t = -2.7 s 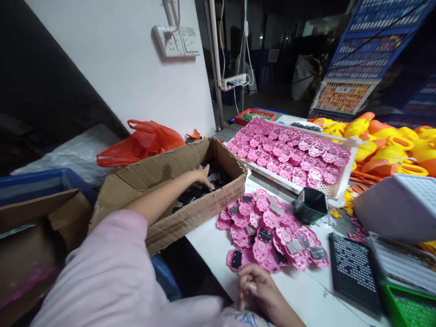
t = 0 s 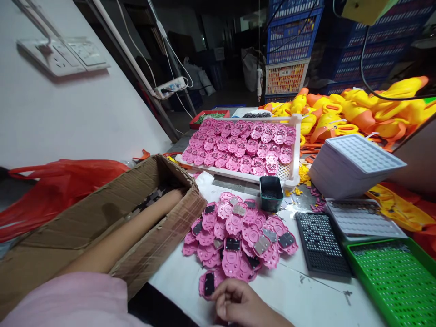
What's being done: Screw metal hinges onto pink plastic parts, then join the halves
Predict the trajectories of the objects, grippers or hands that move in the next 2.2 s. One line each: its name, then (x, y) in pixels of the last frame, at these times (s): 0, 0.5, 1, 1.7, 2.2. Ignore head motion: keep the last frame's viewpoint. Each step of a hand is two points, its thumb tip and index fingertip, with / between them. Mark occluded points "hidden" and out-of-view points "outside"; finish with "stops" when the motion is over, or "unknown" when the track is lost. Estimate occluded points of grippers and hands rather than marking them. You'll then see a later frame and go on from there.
right hand: (219, 316)/(213, 302) (217, 314)/(213, 303) (216, 312)/(213, 302) (219, 307)/(216, 302) (219, 305)/(218, 303)

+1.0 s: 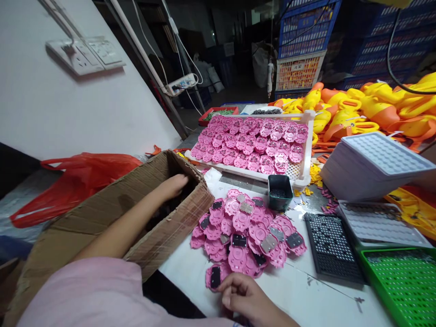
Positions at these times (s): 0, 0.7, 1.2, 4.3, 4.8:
right hand: (222, 304)/(219, 293) (224, 299)/(221, 294) (224, 297)/(223, 295) stops

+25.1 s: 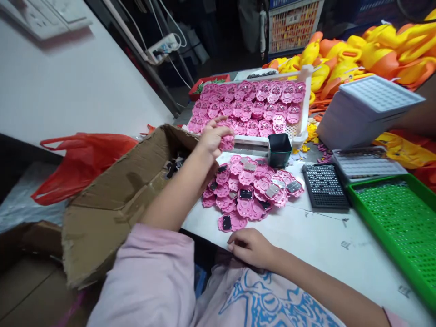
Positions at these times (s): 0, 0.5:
handful of small pink plastic parts: (225, 138) (253, 132)
left hand: (232, 131)/(226, 116) (259, 137)/(257, 125)

